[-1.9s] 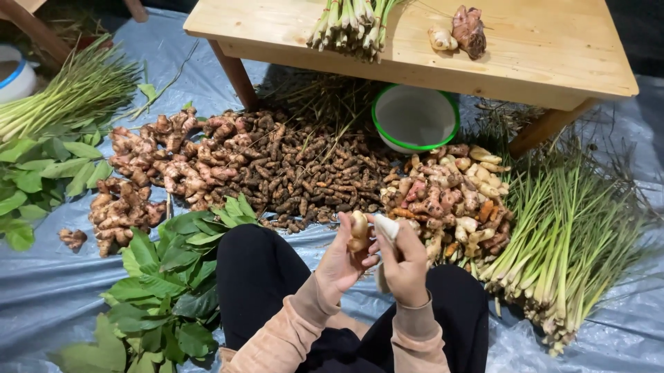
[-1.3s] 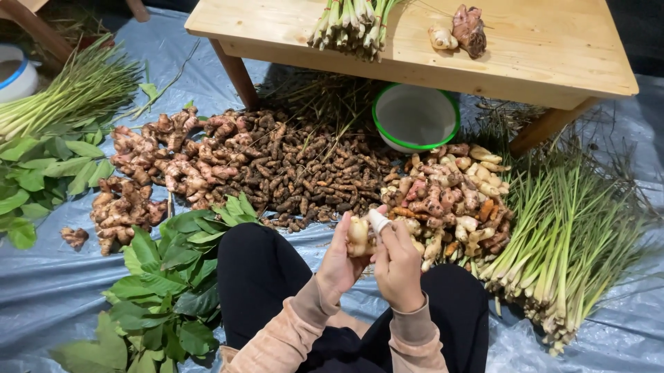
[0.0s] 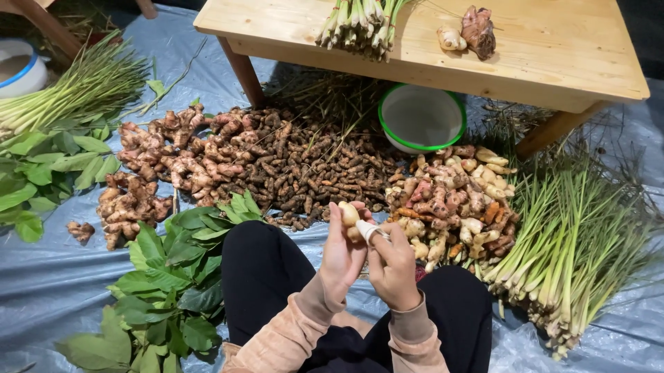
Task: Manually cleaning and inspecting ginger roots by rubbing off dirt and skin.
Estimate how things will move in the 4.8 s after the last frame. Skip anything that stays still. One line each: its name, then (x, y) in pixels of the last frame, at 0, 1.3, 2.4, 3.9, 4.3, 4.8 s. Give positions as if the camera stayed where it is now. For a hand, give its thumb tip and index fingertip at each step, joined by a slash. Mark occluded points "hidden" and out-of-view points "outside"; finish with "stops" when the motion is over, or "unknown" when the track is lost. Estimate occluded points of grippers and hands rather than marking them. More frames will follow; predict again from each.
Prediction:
pale ginger root piece: (351, 221) (361, 223) (353, 224) (375, 230) (374, 228) (368, 226)
white wiping cloth: (367, 230) (380, 229) (374, 220) (395, 223) (388, 220) (386, 231)
left hand: (329, 205)/(360, 208) (347, 213)/(372, 217) (332, 216)/(373, 212) (356, 219)/(375, 207) (364, 221)/(379, 210) (359, 218)/(374, 208)
right hand: (372, 248)/(362, 231) (369, 248)/(374, 236) (357, 242)/(366, 226) (375, 257)/(388, 223) (384, 233)/(379, 224) (380, 239)/(376, 241)

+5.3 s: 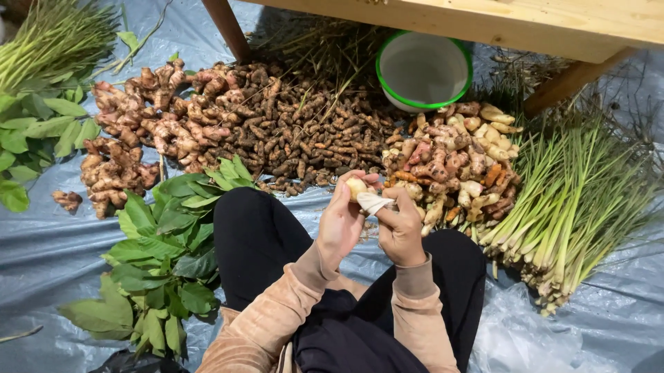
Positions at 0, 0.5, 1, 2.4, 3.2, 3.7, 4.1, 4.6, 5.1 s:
pale ginger root piece: (356, 191) (358, 192) (365, 203) (380, 205) (392, 210) stops
white wiping cloth: (373, 203) (365, 204) (386, 204) (400, 203) (401, 207) stops
left hand: (344, 183)/(361, 172) (325, 181)/(364, 177) (349, 187)/(372, 187) (380, 216)/(386, 191) (376, 206)/(375, 197) (377, 207)/(375, 203) stops
right hand: (379, 206)/(362, 206) (377, 206)/(363, 201) (380, 205)/(371, 196) (371, 210)/(390, 202) (377, 219)/(391, 220) (378, 219)/(395, 224) stops

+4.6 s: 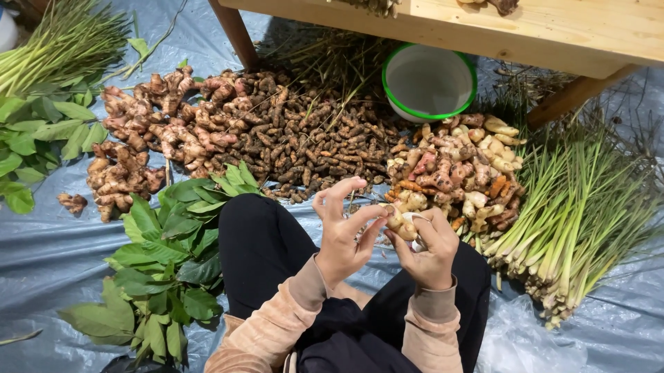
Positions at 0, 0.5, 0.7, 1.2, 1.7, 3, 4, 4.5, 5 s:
pale ginger root piece: (400, 224) (400, 224) (400, 224) (401, 225) (400, 223) (397, 224) (390, 219) (398, 211) (411, 213)
white wiping cloth: (412, 222) (411, 221) (411, 221) (412, 221) (411, 221) (407, 220) (403, 217) (410, 212) (404, 245)
left hand: (387, 216)/(385, 215) (387, 214)/(383, 215) (386, 216)/(382, 219) (385, 218)/(384, 220) (386, 217)/(382, 219) (385, 217)/(377, 220) (376, 210)/(369, 216) (381, 215)/(374, 223) (386, 218)/(385, 224)
right hand: (387, 227)/(404, 233) (388, 228)/(404, 233) (387, 228)/(404, 233) (385, 228)/(404, 234) (387, 227)/(402, 233) (384, 230)/(400, 237) (378, 222)/(394, 231) (386, 217)/(399, 226) (400, 219)/(412, 230)

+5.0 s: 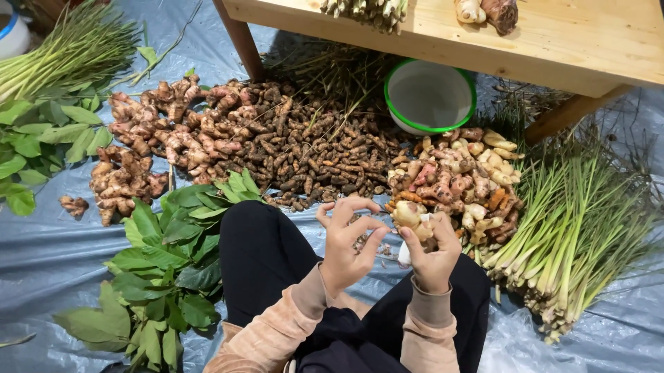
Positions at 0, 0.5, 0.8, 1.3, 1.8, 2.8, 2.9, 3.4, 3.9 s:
pale ginger root piece: (412, 221) (389, 222) (390, 222) (404, 233) (403, 238) (399, 240) stops
white wiping cloth: (406, 252) (404, 226) (404, 226) (416, 227) (420, 232) (416, 232) (416, 231) (410, 234) (409, 228)
left hand: (389, 224)/(387, 230) (384, 219)/(377, 215) (380, 217)/(377, 217) (385, 232)/(387, 223) (383, 234)/(380, 228) (373, 229)/(381, 230) (381, 233)/(387, 230) (370, 230)/(367, 233) (374, 228)/(366, 230)
right hand: (401, 226)/(413, 238) (382, 220)/(394, 234) (380, 220)/(393, 234) (396, 240)/(406, 240) (391, 243)/(408, 246) (389, 245)/(402, 249) (391, 244)/(404, 248) (383, 244)/(395, 246) (393, 241)/(397, 243)

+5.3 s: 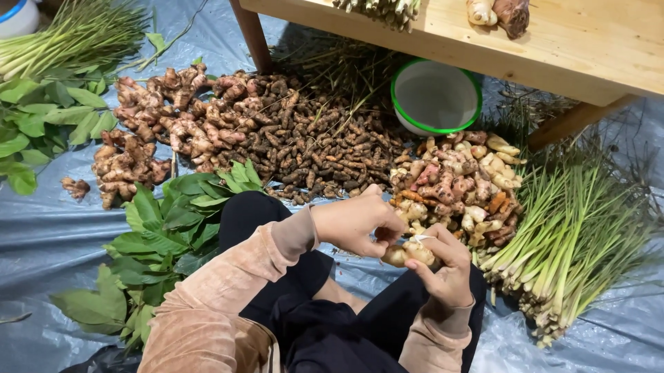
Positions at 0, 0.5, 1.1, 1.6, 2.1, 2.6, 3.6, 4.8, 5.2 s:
pale ginger root piece: (409, 254) (414, 250) (417, 248) (426, 246) (422, 246) (424, 242) (448, 233) (395, 217) (393, 222)
white wiping cloth: (421, 239) (430, 239) (429, 238) (441, 237) (437, 238) (436, 236) (419, 258) (437, 237) (405, 225)
left hand: (382, 247)/(378, 247) (386, 243)/(389, 242) (390, 236)/(394, 236) (390, 229)/(395, 227) (397, 231)/(396, 231) (397, 225)/(392, 235) (388, 209)/(382, 217) (400, 224)/(405, 208) (398, 230)/(399, 214)
right hand: (405, 261)/(412, 248) (410, 259)/(417, 247) (410, 260)/(419, 245) (422, 257)/(430, 244) (415, 258)/(424, 243) (424, 253)/(429, 248) (471, 237)/(450, 229) (440, 245)/(427, 222) (401, 233)/(398, 220)

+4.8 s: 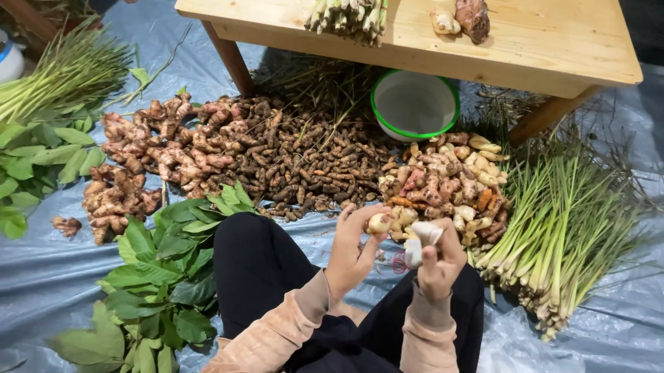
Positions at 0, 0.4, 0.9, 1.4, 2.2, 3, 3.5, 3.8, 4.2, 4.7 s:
pale ginger root piece: (380, 223) (379, 228) (380, 226) (370, 216) (363, 213) (399, 215) (404, 214) (403, 216) (380, 209) (393, 225)
white wiping cloth: (421, 238) (391, 229) (396, 226) (392, 222) (386, 217) (388, 250) (394, 250) (398, 247) (387, 227) (416, 220)
left hand: (385, 229)/(388, 213) (385, 235)/(384, 219) (385, 233)/(386, 216) (367, 222)/(376, 204) (358, 216)/(366, 195) (356, 237)/(358, 241) (376, 229)/(386, 249) (393, 237)/(374, 203) (368, 223)/(377, 192) (386, 238)/(394, 206)
right hand: (424, 245)/(411, 224) (387, 238)/(384, 225) (392, 235)/(385, 223) (381, 230)/(378, 219) (382, 229)/(377, 218) (404, 227)/(405, 217) (412, 229)/(413, 217) (404, 230)/(411, 220) (365, 241)/(375, 233) (413, 249)/(403, 212)

